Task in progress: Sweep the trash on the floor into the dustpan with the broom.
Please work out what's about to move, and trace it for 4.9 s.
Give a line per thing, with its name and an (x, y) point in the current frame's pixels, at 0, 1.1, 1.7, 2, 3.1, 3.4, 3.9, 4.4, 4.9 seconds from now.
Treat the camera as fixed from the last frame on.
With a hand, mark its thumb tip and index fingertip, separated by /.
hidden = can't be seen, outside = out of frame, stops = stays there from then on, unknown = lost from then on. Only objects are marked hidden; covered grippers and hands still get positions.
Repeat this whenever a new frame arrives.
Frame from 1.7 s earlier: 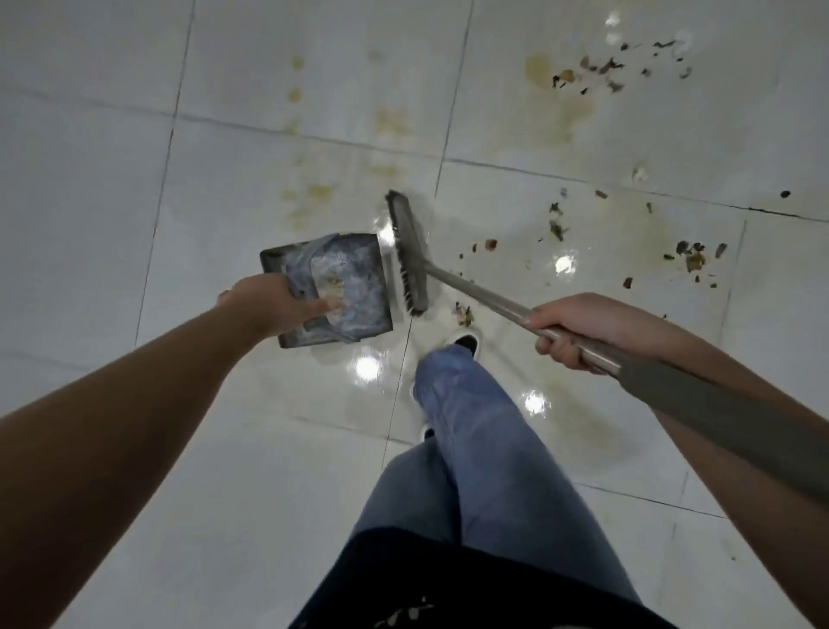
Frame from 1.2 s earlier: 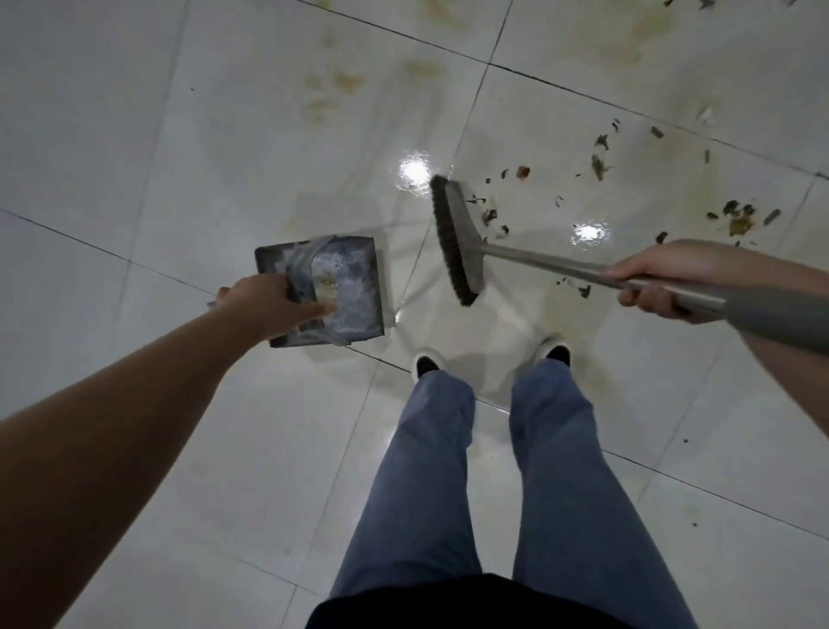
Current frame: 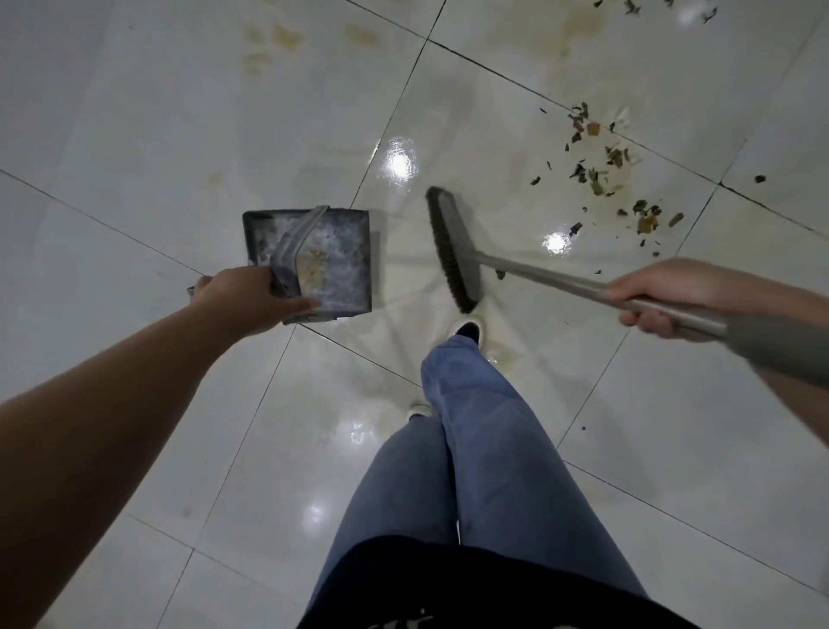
grey broom with yellow handle tip: (551, 279) (626, 358) outside outside (806, 129) outside outside outside outside
grey long-handled dustpan: (311, 263) (416, 348) (574, 254) (623, 175) outside outside outside outside outside
pile of food scraps: (609, 175) (609, 175) (609, 175) (609, 175) (609, 175) (597, 103) (628, 88) stops
left hand: (316, 295)/(273, 288) (432, 370)/(387, 361) (582, 267)/(519, 270) (635, 185)/(558, 174) (566, 1)/(513, 4) outside outside outside outside
right hand: (598, 296)/(590, 300) (670, 375)/(687, 388) outside outside (789, 147)/(827, 137) outside outside outside outside

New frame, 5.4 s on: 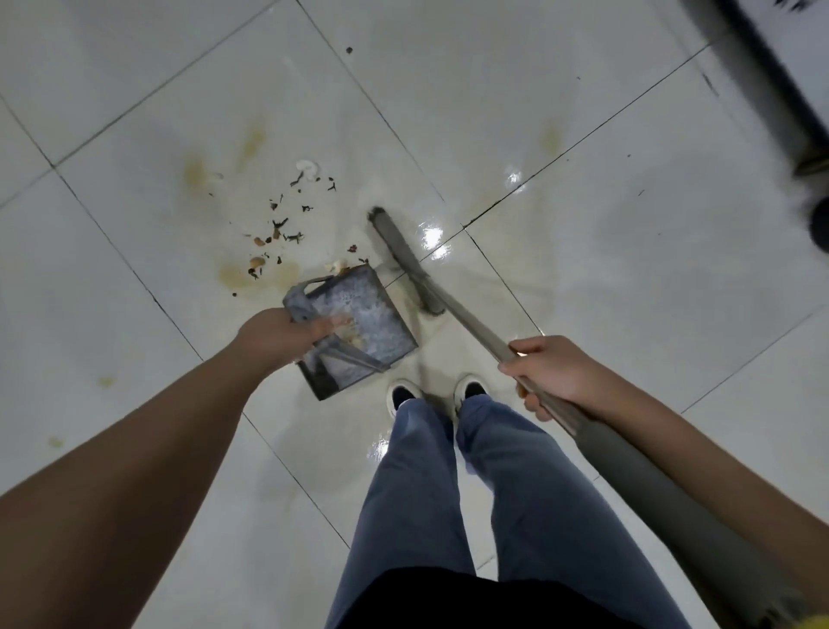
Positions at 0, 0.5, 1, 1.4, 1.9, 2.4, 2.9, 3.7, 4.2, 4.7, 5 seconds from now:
grey broom with yellow handle tip: (486, 337) (761, 273) outside (750, 132) (639, 81) (482, 61) outside outside (339, 117) (256, 35) (188, 23)
grey long-handled dustpan: (351, 331) (550, 223) (694, 140) (599, 127) (440, 182) (351, 226) (333, 123) (377, 139) (413, 261) (416, 293) (384, 267)
pile of food scraps: (346, 265) (346, 265) (346, 265) (346, 265) (346, 265) (346, 265) (334, 250) (311, 222) (343, 272) stops
left hand: (345, 310)/(304, 337) (550, 217)/(494, 242) (679, 133)/(648, 149) (590, 120)/(567, 148) (447, 181)/(422, 218) (370, 221)/(352, 263) (348, 117)/(335, 163) (379, 123)/(394, 175) (416, 246)/(438, 282) (418, 277)/(437, 309) (392, 255)/(418, 292)
right hand: (506, 373)/(531, 351) (748, 307)/(753, 307) outside (744, 159)/(781, 151) (644, 112)/(661, 98) (512, 78)/(508, 81) outside outside (366, 111)/(363, 103) (276, 34)/(277, 18) (195, 15)/outside

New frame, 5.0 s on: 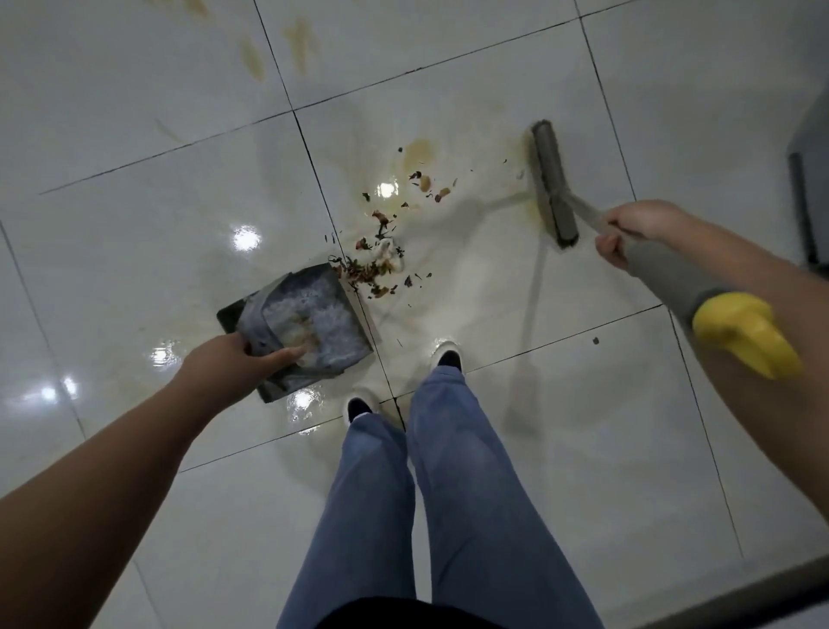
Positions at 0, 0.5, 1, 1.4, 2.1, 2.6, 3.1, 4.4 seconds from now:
grey broom with yellow handle tip: (593, 218) (536, 215) (461, 181) (461, 281) (404, 290) (394, 271) (396, 337) (434, 334)
grey long-handled dustpan: (298, 331) (315, 290) (284, 312) (249, 350) (199, 410) (191, 403) (177, 404) (198, 373)
pile of food scraps: (373, 266) (381, 237) (360, 240) (331, 262) (320, 290) (309, 301) (293, 313) (314, 298)
left hand: (300, 346)/(262, 357) (330, 309)/(288, 325) (301, 330)/(267, 352) (267, 375)/(237, 394) (219, 423)/(194, 441) (204, 427)/(178, 440) (208, 431)/(171, 450) (193, 378)/(161, 408)
right hand: (603, 227)/(610, 226) (552, 225)/(560, 231) (474, 205)/(474, 213) (501, 314)/(498, 322) (452, 301)/(452, 306) (432, 290)/(433, 301) (428, 356)/(426, 372) (461, 355)/(446, 362)

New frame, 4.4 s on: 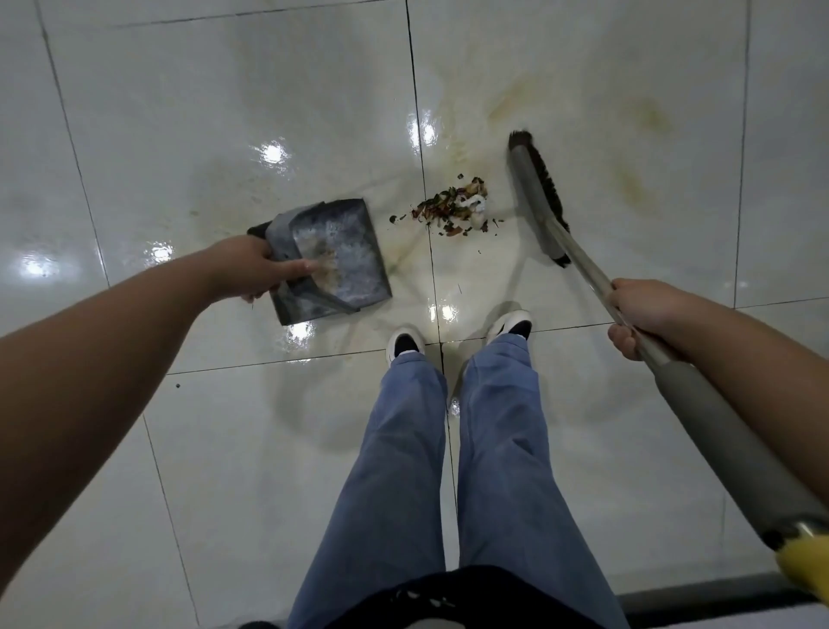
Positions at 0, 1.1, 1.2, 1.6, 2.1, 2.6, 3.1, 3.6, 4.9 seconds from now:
grey broom with yellow handle tip: (593, 275) (580, 276) (576, 273) (495, 298) (520, 294) (529, 257) (556, 200) (587, 202) (545, 207)
grey long-handled dustpan: (324, 259) (312, 264) (316, 256) (324, 245) (315, 250) (306, 259) (298, 230) (314, 274) (510, 401)
pile of food scraps: (453, 209) (453, 209) (453, 209) (423, 210) (348, 233) (345, 235) (298, 176) (285, 247) (508, 404)
left hand: (318, 264)/(280, 289) (282, 220)/(265, 243) (296, 220)/(278, 243) (310, 217)/(292, 238) (270, 235)/(260, 249) (267, 267)/(259, 275) (205, 336)/(204, 352) (364, 399)/(365, 394) (500, 409)/(499, 413)
right hand: (618, 303)/(605, 307) (604, 306)/(591, 309) (597, 303)/(582, 305) (508, 330)/(494, 328) (572, 314)/(547, 292) (548, 274)/(535, 259) (594, 204)/(607, 219) (643, 194)/(629, 199) (568, 211)/(588, 210)

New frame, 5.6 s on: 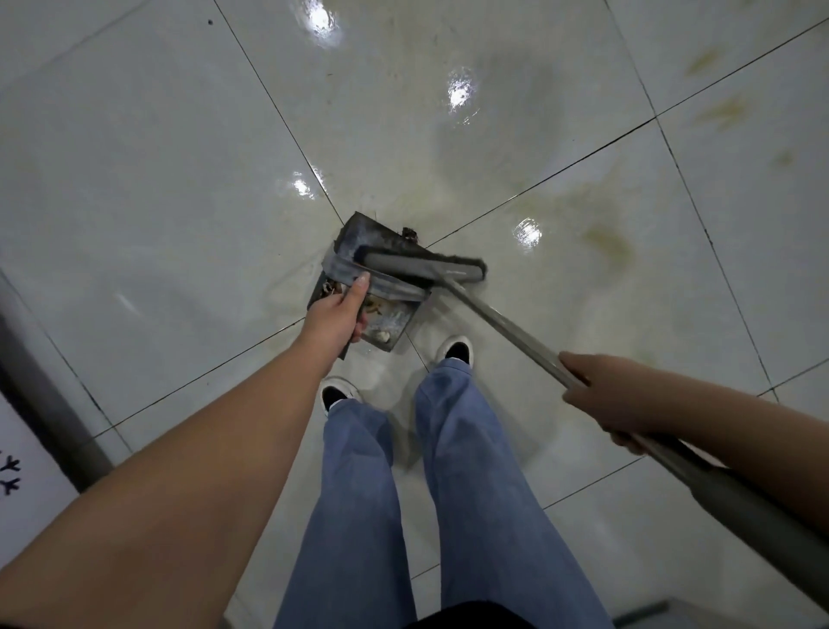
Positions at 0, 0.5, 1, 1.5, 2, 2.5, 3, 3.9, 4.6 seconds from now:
grey broom with yellow handle tip: (525, 342) (569, 263) (518, 348) (506, 343) (479, 420) (440, 427) (478, 400) (446, 473) (421, 316)
grey long-handled dustpan: (373, 285) (357, 310) (345, 315) (334, 352) (285, 408) (284, 414) (280, 431) (267, 452) (242, 452)
pile of food scraps: (363, 311) (339, 339) (329, 343) (321, 374) (273, 434) (270, 439) (266, 456) (254, 478) (225, 482)
left hand: (365, 270)/(365, 315) (347, 273)/(337, 323) (330, 298)/(320, 347) (314, 316)/(310, 362) (267, 384)/(260, 432) (265, 379)/(265, 426) (253, 399)/(248, 448) (248, 432)/(241, 479) (194, 437)/(199, 487)
right hand: (572, 384)/(566, 383) (603, 299)/(605, 306) (575, 392)/(561, 387) (549, 385)/(539, 370) (521, 477)/(524, 472) (477, 463)/(469, 453) (518, 440)/(505, 424) (491, 523)/(481, 487) (446, 342)/(448, 339)

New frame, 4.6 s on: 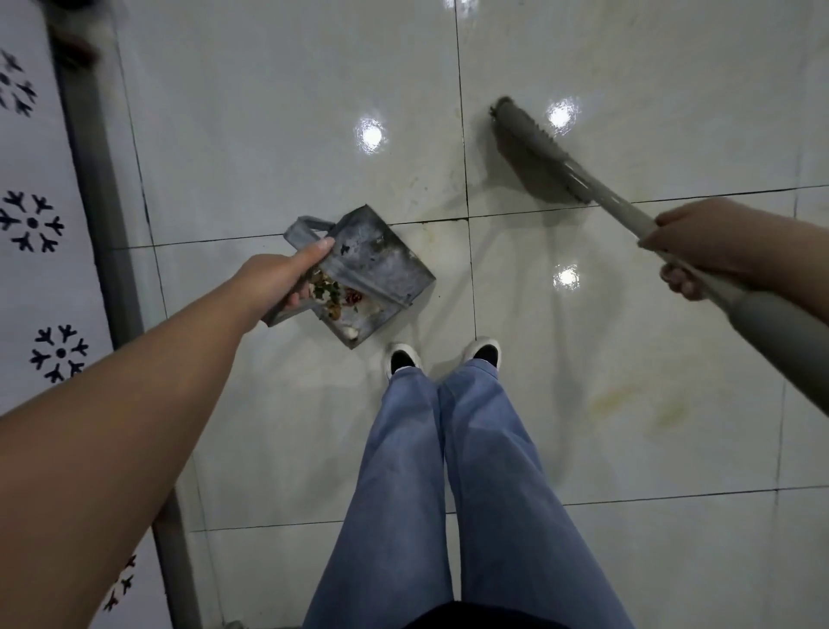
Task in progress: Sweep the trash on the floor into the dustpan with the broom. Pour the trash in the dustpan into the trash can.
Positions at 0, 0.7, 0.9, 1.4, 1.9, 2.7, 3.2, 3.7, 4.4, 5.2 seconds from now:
grey broom with yellow handle tip: (622, 210) (573, 313) (707, 304) outside outside hidden outside hidden hidden hidden
grey long-handled dustpan: (363, 275) (389, 244) (404, 258) (675, 292) outside hidden hidden hidden hidden hidden
pile of food scraps: (334, 296) (358, 274) (368, 278) (626, 297) outside outside hidden hidden hidden hidden
left hand: (330, 235)/(307, 289) (365, 218)/(337, 264) (381, 201)/(344, 261) (738, 142)/(637, 208) outside unknown
right hand: (642, 243)/(633, 247) (612, 355)/(599, 351) (770, 355)/(763, 346) outside outside unknown

